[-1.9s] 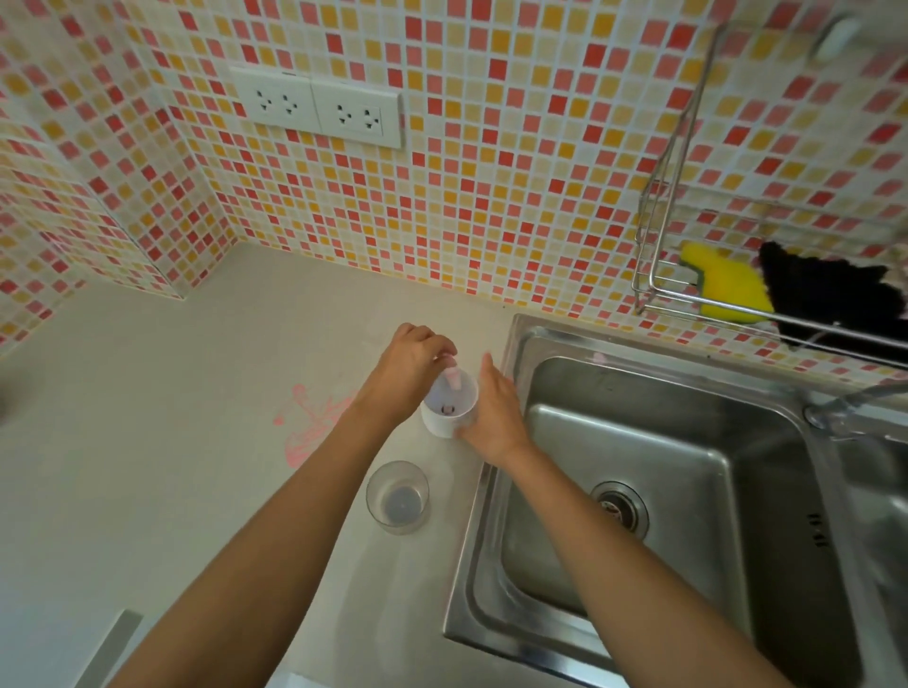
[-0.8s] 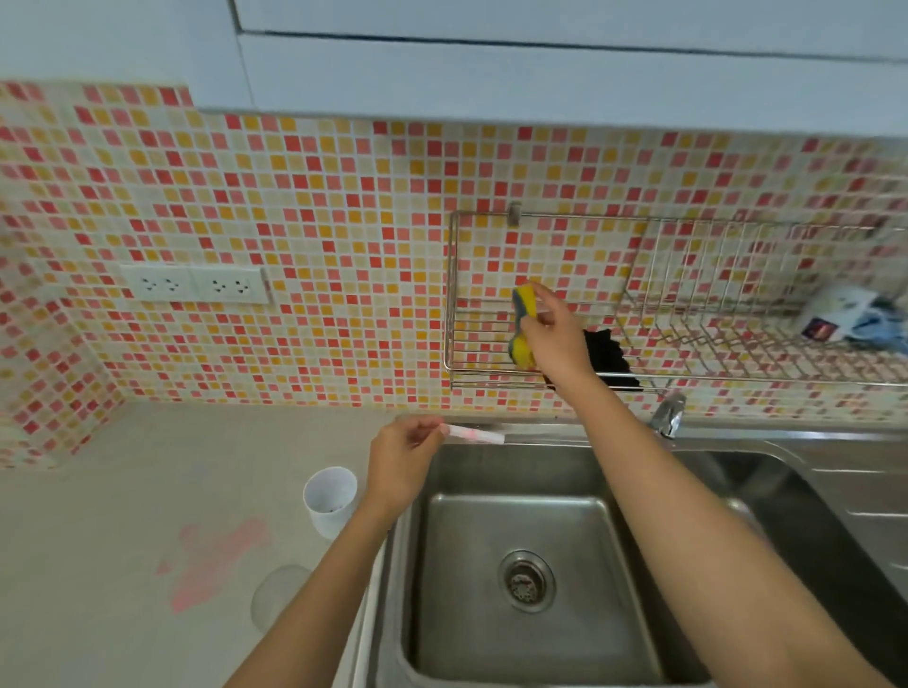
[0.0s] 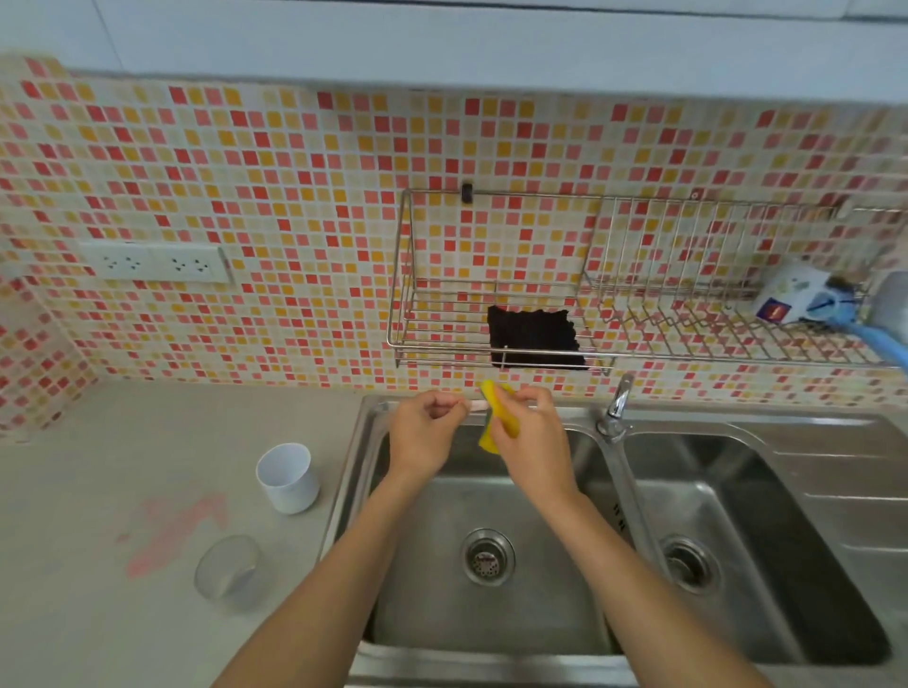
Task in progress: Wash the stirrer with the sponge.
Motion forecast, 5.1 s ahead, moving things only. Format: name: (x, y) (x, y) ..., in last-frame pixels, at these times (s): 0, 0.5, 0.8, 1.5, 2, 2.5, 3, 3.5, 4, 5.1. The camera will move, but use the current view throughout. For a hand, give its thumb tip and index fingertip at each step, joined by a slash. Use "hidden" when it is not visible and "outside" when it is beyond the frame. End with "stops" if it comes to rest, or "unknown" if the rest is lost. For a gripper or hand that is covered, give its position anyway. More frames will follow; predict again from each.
small white stirrer stick: (477, 406) (478, 408) (474, 418) (478, 393) (478, 406) (478, 401) (491, 407) (483, 396) (482, 391) (494, 391)
yellow and green sponge: (497, 414) (488, 407) (483, 410) (500, 405) (488, 404) (497, 408) (506, 404) (504, 400) (503, 402) (523, 402)
left hand: (468, 404)/(468, 403) (473, 404)/(481, 403) (478, 424)/(476, 412) (475, 390)/(472, 402) (479, 400)/(478, 406) (480, 399)/(480, 408) (491, 416)/(490, 399) (481, 396)/(477, 395) (476, 387)/(472, 390) (482, 381)/(480, 382)
right hand: (494, 418)/(492, 380) (487, 422)/(486, 390) (496, 432)/(487, 405) (502, 418)/(499, 382) (493, 420)/(486, 387) (501, 424)/(491, 388) (515, 419)/(503, 390) (505, 412)/(499, 379) (501, 416)/(500, 381) (516, 410)/(519, 383)

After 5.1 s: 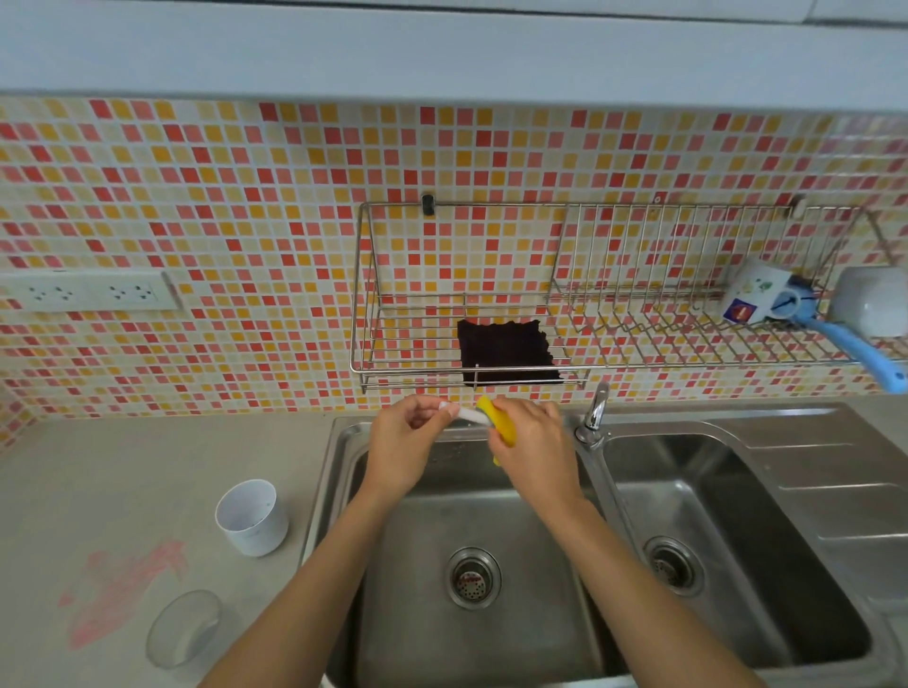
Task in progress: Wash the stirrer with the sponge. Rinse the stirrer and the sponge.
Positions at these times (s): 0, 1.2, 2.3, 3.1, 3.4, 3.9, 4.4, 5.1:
small white stirrer stick: (467, 414) (464, 433) (585, 444) (587, 453) (590, 456) (475, 500) (456, 519) (462, 503)
yellow and green sponge: (498, 423) (493, 425) (589, 464) (614, 521) (602, 523) (578, 493) (592, 494) (602, 475)
left hand: (453, 406)/(452, 405) (473, 437)/(478, 417) (593, 447)/(588, 440) (587, 454)/(586, 445) (583, 460)/(586, 445) (469, 500)/(467, 489) (452, 519)/(448, 509) (470, 510)/(464, 498)
right hand: (491, 431)/(493, 403) (503, 446)/(496, 411) (586, 455)/(596, 426) (618, 501)/(614, 473) (608, 502)/(596, 486) (569, 452)/(559, 463) (580, 447)/(574, 468) (605, 440)/(597, 448)

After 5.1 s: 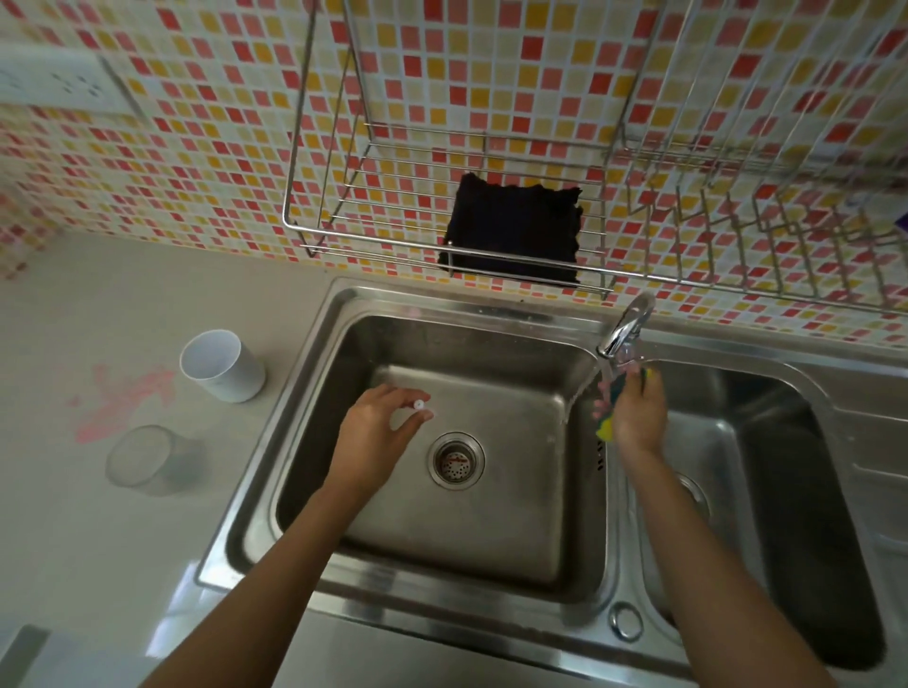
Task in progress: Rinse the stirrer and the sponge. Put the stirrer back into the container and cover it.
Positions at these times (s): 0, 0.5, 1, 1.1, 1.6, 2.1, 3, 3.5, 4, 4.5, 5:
small white stirrer stick: (420, 406) (395, 430) (279, 382) (262, 361) (248, 330) (167, 335) (217, 356) (210, 354) hidden hidden hidden
white cylindrical container: (221, 366) (221, 366) (221, 366) (221, 366) (221, 366) (221, 366) (228, 360) (245, 380) (147, 400) (134, 403) (170, 405)
clear plastic cup: (150, 460) (150, 460) (150, 460) (150, 460) (150, 460) (150, 460) (150, 460) (150, 460) (172, 425) (158, 433) hidden
yellow and green sponge: (614, 404) (526, 480) (412, 347) (386, 271) (387, 202) (399, 211) stops
left hand: (428, 416)/(425, 401) (401, 439)/(400, 422) (278, 371)/(270, 370) (257, 351)/(250, 346) (242, 321)/(239, 316) (160, 331)/(163, 329) (209, 351)/(222, 344) (82, 495)/(99, 433) (190, 451)/(175, 402) (174, 447)/(167, 391) (189, 439)/(184, 393)
right hand: (630, 367)/(615, 374) (525, 443)/(526, 450) (397, 321)/(405, 315) (365, 241)/(378, 239) (386, 186)/(388, 214) (265, 366)/(278, 326) (177, 392)/(224, 340) (222, 379)/(269, 360) (127, 417)/(154, 338) (110, 425)/(141, 346) (131, 423)/(181, 369)

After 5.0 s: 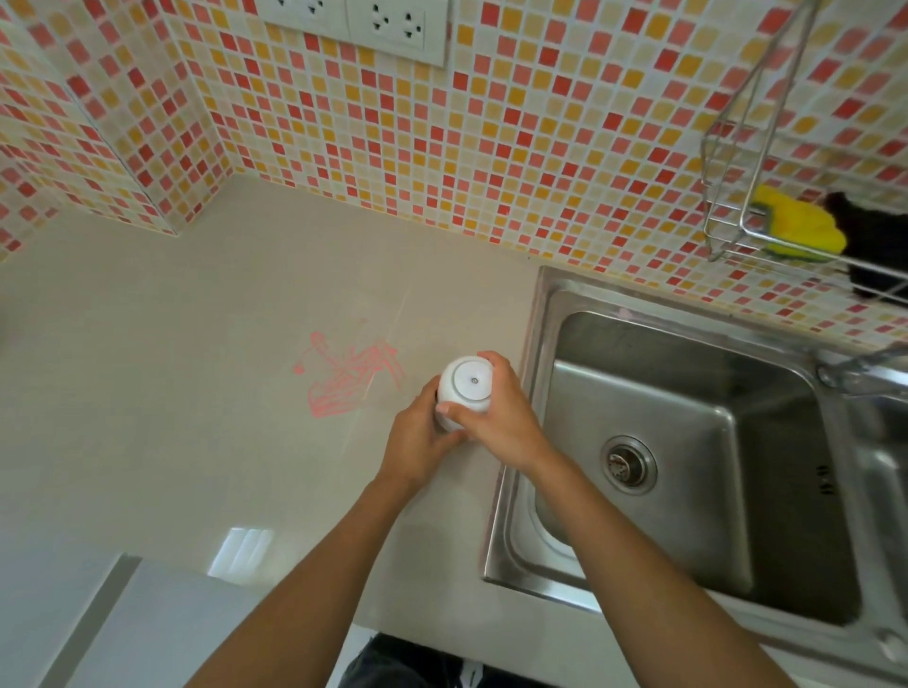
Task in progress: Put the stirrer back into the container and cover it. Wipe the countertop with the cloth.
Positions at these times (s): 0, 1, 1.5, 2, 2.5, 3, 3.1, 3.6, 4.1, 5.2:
white cylindrical container: (464, 392) (485, 401) (485, 401) (485, 401) (485, 401) (484, 395) (493, 394) (248, 256) (186, 246) (212, 259)
black cloth: (872, 250) (872, 250) (854, 256) (865, 199) (572, 442) (480, 506) (482, 503) (343, 371) (340, 472) (477, 281)
left hand: (472, 428)/(456, 378) (791, 402)/(761, 309) (889, 282)/(852, 179) (877, 292)/(848, 189) (518, 410)/(478, 322) (490, 442)/(480, 368) (497, 436)/(486, 371) (294, 294)/(242, 240) (234, 279)/(175, 230) (256, 297)/(218, 252)
right hand: (439, 408)/(474, 355) (812, 393)/(891, 342) (838, 247)/(882, 224) outside (598, 460)/(596, 436) (449, 507)/(443, 472) (439, 488)/(443, 461) (283, 365)/(292, 333) (265, 462)/(295, 415) (418, 266)/(447, 248)

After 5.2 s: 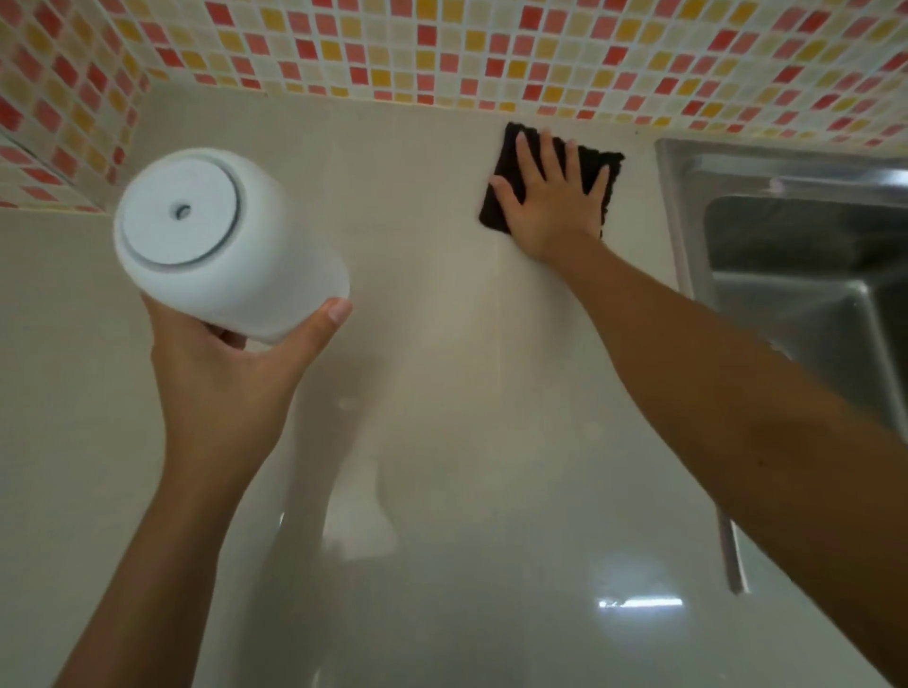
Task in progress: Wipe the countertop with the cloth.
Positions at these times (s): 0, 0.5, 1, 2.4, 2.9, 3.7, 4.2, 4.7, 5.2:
white cylindrical container: (227, 247) (209, 214) (240, 230) (290, 110) (231, 187) (247, 180) (251, 247) (314, 219) (525, 308)
black cloth: (550, 184) (472, 362) (512, 371) (439, 490) (445, 173) (486, 508) (515, 177) (524, 528) (635, 326)
left hand: (333, 300)/(225, 230) (310, 263)/(196, 188) (336, 272)/(217, 202) (383, 171)/(258, 85) (324, 257)/(221, 174) (344, 239)/(225, 156) (350, 297)/(250, 225) (404, 274)/(284, 182) (572, 364)/(504, 270)
right hand: (500, 180)/(527, 141) (424, 382)/(428, 314) (462, 374)/(494, 314) (385, 530)/(382, 443) (399, 151)/(438, 113) (419, 536)/(430, 445) (471, 170)/(496, 132) (464, 578)/(461, 481) (586, 326)/(614, 276)

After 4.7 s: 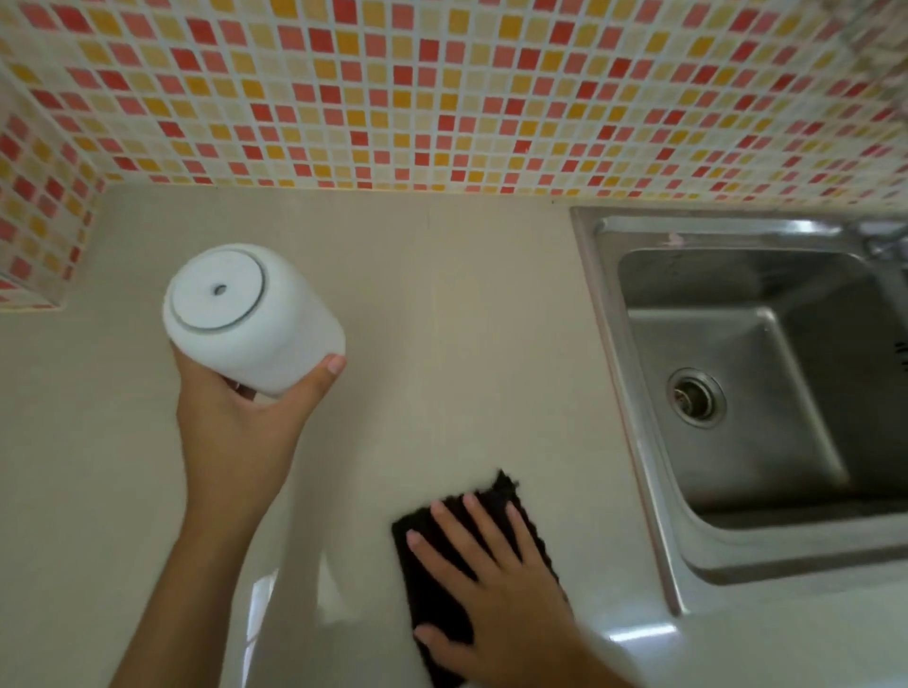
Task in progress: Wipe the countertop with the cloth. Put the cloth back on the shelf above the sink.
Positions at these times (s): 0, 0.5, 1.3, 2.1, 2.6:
white cylindrical container: (254, 319) (453, 373) (470, 400) stops
black cloth: (475, 575) (562, 373) (572, 507) (901, 389) outside
left hand: (337, 359)/(226, 288) (499, 418)/(431, 342) (508, 515)/(500, 487) (868, 354)/(857, 347) outside
right hand: (421, 633)/(413, 536) (518, 377)/(540, 330) (595, 476)/(592, 428) outside outside

